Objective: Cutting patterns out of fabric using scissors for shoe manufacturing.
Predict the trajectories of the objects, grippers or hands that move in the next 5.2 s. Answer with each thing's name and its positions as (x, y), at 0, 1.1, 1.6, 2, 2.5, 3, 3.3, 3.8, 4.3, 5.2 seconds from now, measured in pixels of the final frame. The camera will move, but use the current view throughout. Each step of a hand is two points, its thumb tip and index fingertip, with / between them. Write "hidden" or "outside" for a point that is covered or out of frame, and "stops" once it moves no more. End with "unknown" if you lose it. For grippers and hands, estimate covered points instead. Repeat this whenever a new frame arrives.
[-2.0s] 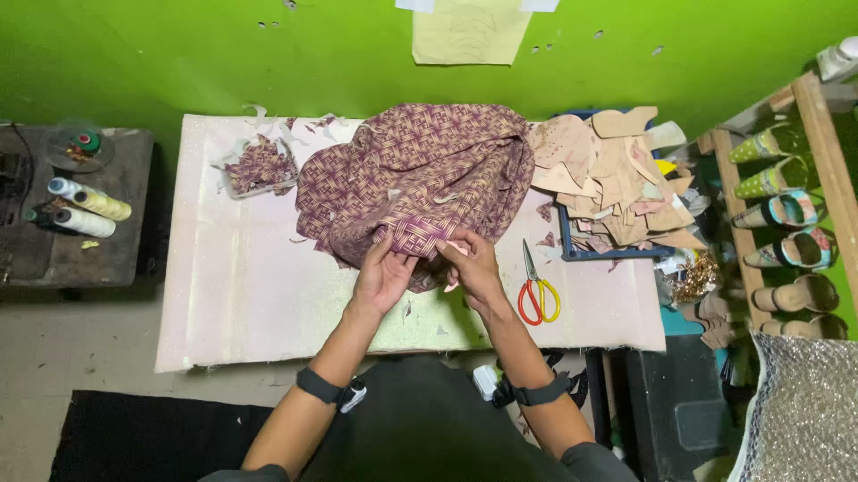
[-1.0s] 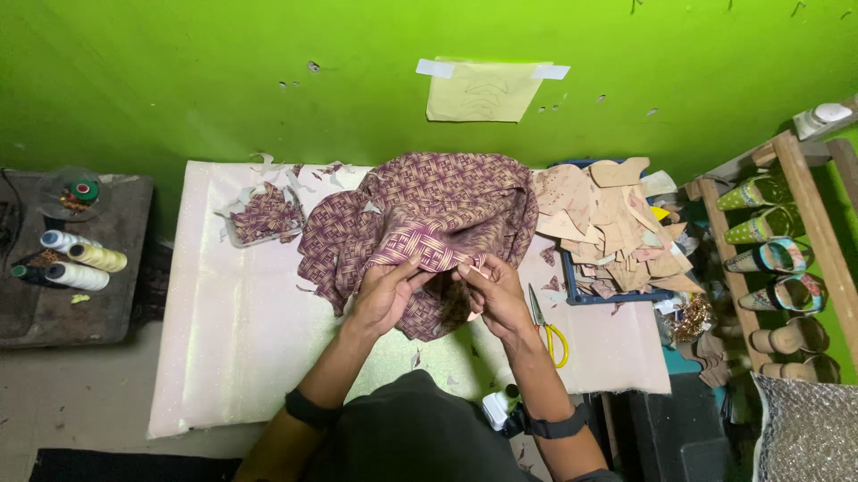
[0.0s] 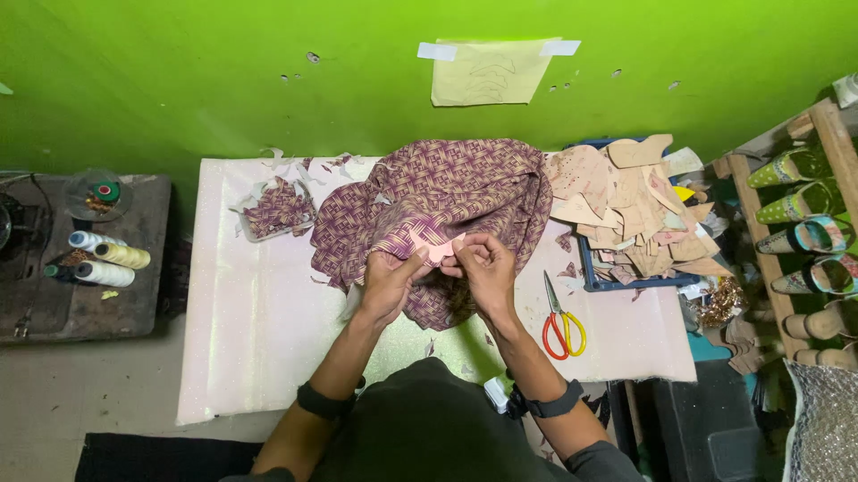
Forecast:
purple and cream patterned fabric: (436, 221) (440, 223) (435, 222) (437, 218) (441, 219) (440, 219) (442, 220) (474, 212) (484, 213) (488, 227)
scissors with red and yellow handles: (558, 317) (558, 317) (558, 317) (558, 317) (558, 317) (558, 317) (558, 317) (558, 317) (549, 310) (505, 340)
left hand: (424, 251)/(428, 240) (423, 250)/(422, 238) (413, 255)/(419, 239) (417, 258)/(424, 252) (428, 260)/(430, 258) (432, 263)/(431, 244) (428, 260)/(427, 244) (434, 261)/(423, 239) (436, 266)/(424, 244) (439, 258)/(424, 237)
right hand: (459, 242)/(459, 241) (457, 239)/(471, 229) (451, 240)/(462, 228) (452, 242)/(462, 233) (461, 241)/(466, 234) (453, 245)/(463, 239) (467, 253)/(462, 252) (527, 307)/(537, 302) (550, 338)/(565, 323) (538, 351)/(485, 368)

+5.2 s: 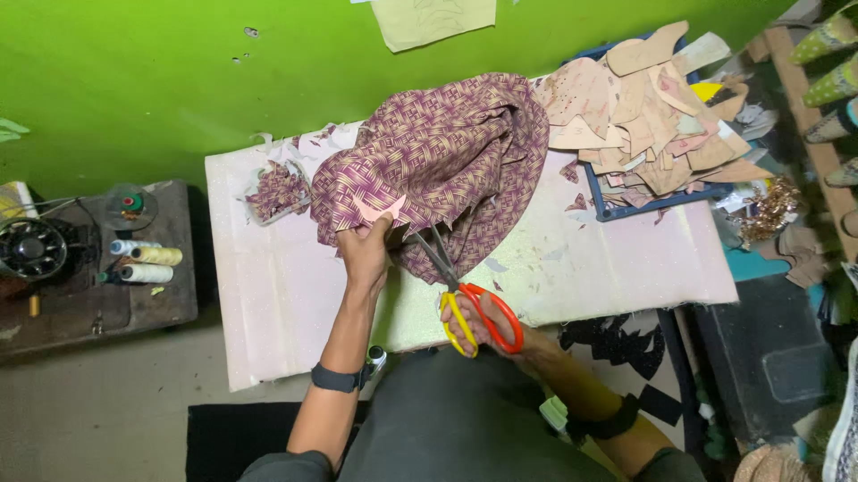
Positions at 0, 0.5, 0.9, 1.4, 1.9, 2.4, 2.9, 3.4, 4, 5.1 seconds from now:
purple and cream patterned fabric: (436, 171) (398, 177) (382, 188) (384, 181) (382, 179) (383, 179) (386, 181) (386, 182) stops
small pink pattern template: (381, 212) (363, 213) (355, 230) (353, 233) (352, 229) (347, 231) (345, 231) (347, 240) (352, 248) (356, 249)
scissors with red and yellow handles: (456, 288) (387, 291) (374, 283) (375, 283) (380, 289) (388, 277) (402, 274) (401, 268) (422, 258) (422, 258)
left hand: (388, 214)/(371, 195) (369, 219)/(360, 205) (362, 235)/(364, 232) (362, 237)/(358, 228) (360, 233)/(353, 219) (351, 235)/(341, 211) (345, 236)/(341, 214) (349, 245)/(340, 216) (353, 258)/(350, 219) (359, 260)/(349, 219)
right hand: (490, 294)/(446, 318) (416, 288)/(366, 315) (393, 292)/(355, 304) (388, 294)/(361, 309) (371, 296)/(370, 318) (403, 285)/(384, 306) (421, 283)/(406, 303) (430, 273)/(413, 296) (451, 269)/(454, 273) (451, 280)/(444, 276)

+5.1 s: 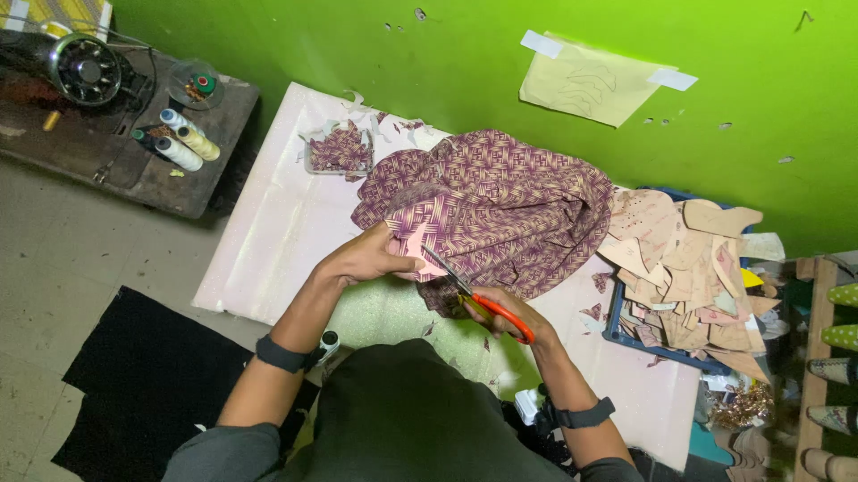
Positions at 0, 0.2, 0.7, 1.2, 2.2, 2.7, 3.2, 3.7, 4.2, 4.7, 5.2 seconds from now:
purple and cream patterned fabric: (485, 216) (485, 216) (480, 216) (473, 215) (465, 214) (465, 214) (469, 216) (475, 213) stops
small pink pattern template: (420, 254) (415, 257) (415, 267) (416, 266) (412, 273) (410, 275) (402, 279) (412, 261) (418, 269) (420, 267) (424, 265)
scissors with red and yellow handles: (472, 293) (467, 299) (451, 307) (434, 305) (414, 306) (420, 300) (431, 305) (448, 288) (455, 290) stops
left hand: (420, 266)/(427, 225) (415, 268)/(421, 229) (414, 277)/(425, 247) (416, 275)/(431, 260) (405, 281)/(418, 275) (404, 282)/(419, 276) (389, 288)/(402, 280) (410, 274)/(405, 245) (412, 256)/(390, 211) (415, 252)/(404, 210) (417, 254)/(397, 213)
right hand: (490, 327)/(478, 317) (476, 329)/(477, 319) (464, 344)/(459, 329) (446, 338)/(435, 327) (441, 334)/(399, 326) (441, 325)/(407, 322) (462, 336)/(425, 333) (468, 319)/(444, 316) (479, 315)/(450, 316) (498, 309)/(457, 312) (488, 311)/(453, 312)

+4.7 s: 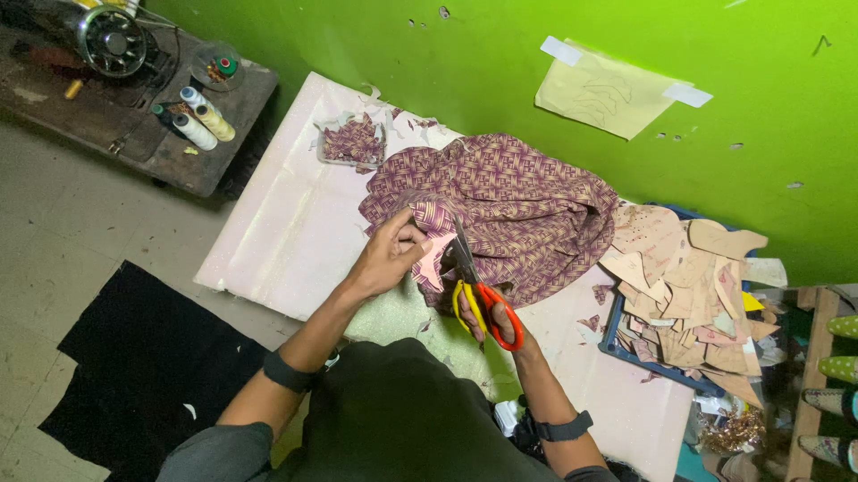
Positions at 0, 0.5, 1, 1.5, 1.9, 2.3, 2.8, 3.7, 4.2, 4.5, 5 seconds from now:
small pink pattern template: (432, 261) (436, 261) (435, 262) (412, 271) (409, 272) (405, 279) (366, 268) (398, 220) (371, 233) (362, 237) (349, 237)
scissors with red and yellow handles: (473, 284) (469, 283) (472, 280) (483, 288) (480, 282) (479, 286) (483, 289) (466, 228) (440, 243) (434, 247) (426, 258)
left hand: (429, 246)/(420, 205) (430, 249)/(413, 207) (432, 254)/(419, 207) (421, 263)/(435, 215) (418, 264)/(438, 222) (413, 278)/(446, 233) (374, 266)/(403, 229) (384, 218)/(380, 205) (353, 216)/(362, 209) (346, 226)/(352, 216) (334, 224)/(342, 212)
right hand: (506, 308)/(464, 309) (497, 308)/(460, 308) (510, 302)/(464, 308) (520, 312)/(494, 312) (513, 313)/(497, 303) (509, 324)/(494, 292) (476, 327)/(492, 305) (419, 233)/(440, 229) (392, 238)/(413, 241) (386, 239)/(408, 246) (377, 243)/(398, 254)

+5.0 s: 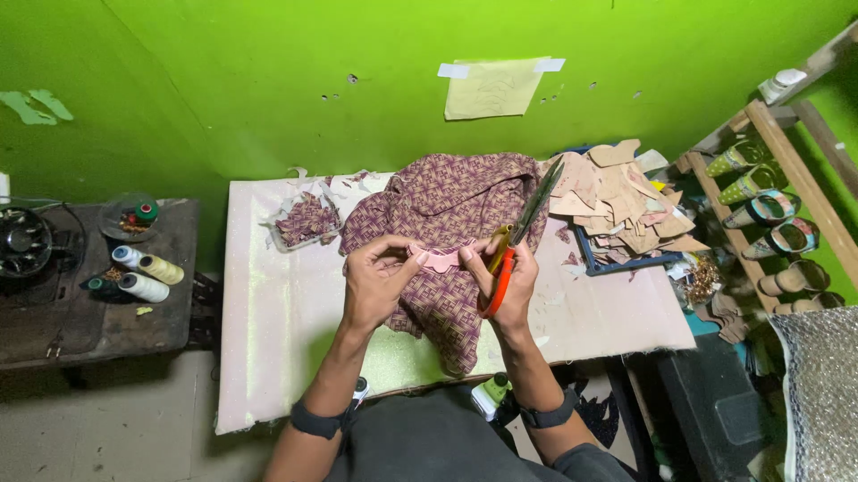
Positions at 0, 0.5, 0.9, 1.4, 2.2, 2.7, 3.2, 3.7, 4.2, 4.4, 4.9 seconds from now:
small pink pattern template: (440, 260) (436, 259) (442, 238) (439, 210) (423, 207) (425, 211) (427, 207) (429, 210) (428, 209) (431, 214) (435, 220)
scissors with red and yellow handles: (513, 240) (510, 243) (521, 231) (510, 217) (459, 278) stops
left hand: (423, 257)/(420, 246) (415, 251)/(414, 241) (432, 236)/(429, 225) (448, 225)/(438, 205) (424, 224)/(408, 187) (426, 227)/(410, 185) (426, 221)/(409, 181) (429, 227)/(411, 180) (427, 225)/(405, 178) (429, 232)/(409, 181) (434, 237)/(415, 187)
right hand: (467, 251)/(487, 251) (463, 250)/(484, 250) (470, 238)/(491, 239) (465, 228)/(483, 226) (464, 303)/(453, 293) (465, 303)/(458, 302) (463, 303)/(465, 304) (455, 304)/(461, 296) (458, 311)/(471, 311) (451, 308)/(464, 302) (455, 310)/(460, 298)

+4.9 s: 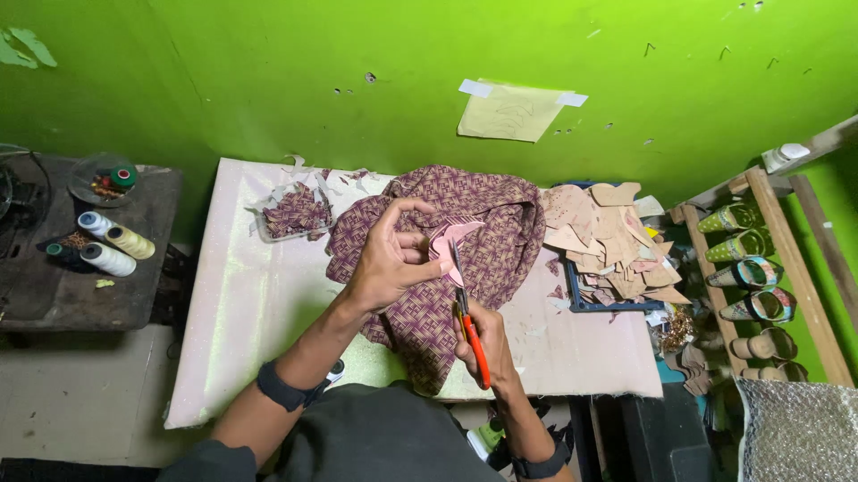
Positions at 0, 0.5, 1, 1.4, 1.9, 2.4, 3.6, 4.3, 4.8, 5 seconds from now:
small pink pattern template: (448, 246) (451, 250) (450, 257) (451, 263) (455, 268) (461, 274) (462, 271) (463, 267) (463, 264) (452, 254)
scissors with red and yellow handles: (464, 311) (465, 307) (467, 310) (466, 313) (467, 308) (469, 305) (467, 300) (464, 296) (467, 292) (483, 284)
left hand: (445, 264)/(431, 209) (445, 259)/(440, 251) (445, 250)/(442, 241) (446, 251)/(444, 242) (450, 255)/(447, 242) (453, 261)/(453, 247) (455, 248)/(457, 240) (455, 243)/(458, 236) (454, 244)/(455, 238) (443, 235)/(442, 230)
right hand: (457, 344)/(458, 325) (452, 337)/(467, 328) (454, 342)/(470, 330) (456, 347)/(465, 330) (458, 346)/(465, 326) (458, 340)/(458, 318) (456, 335)/(453, 317) (452, 329)/(452, 312) (454, 327)/(450, 318) (466, 309)/(465, 304)

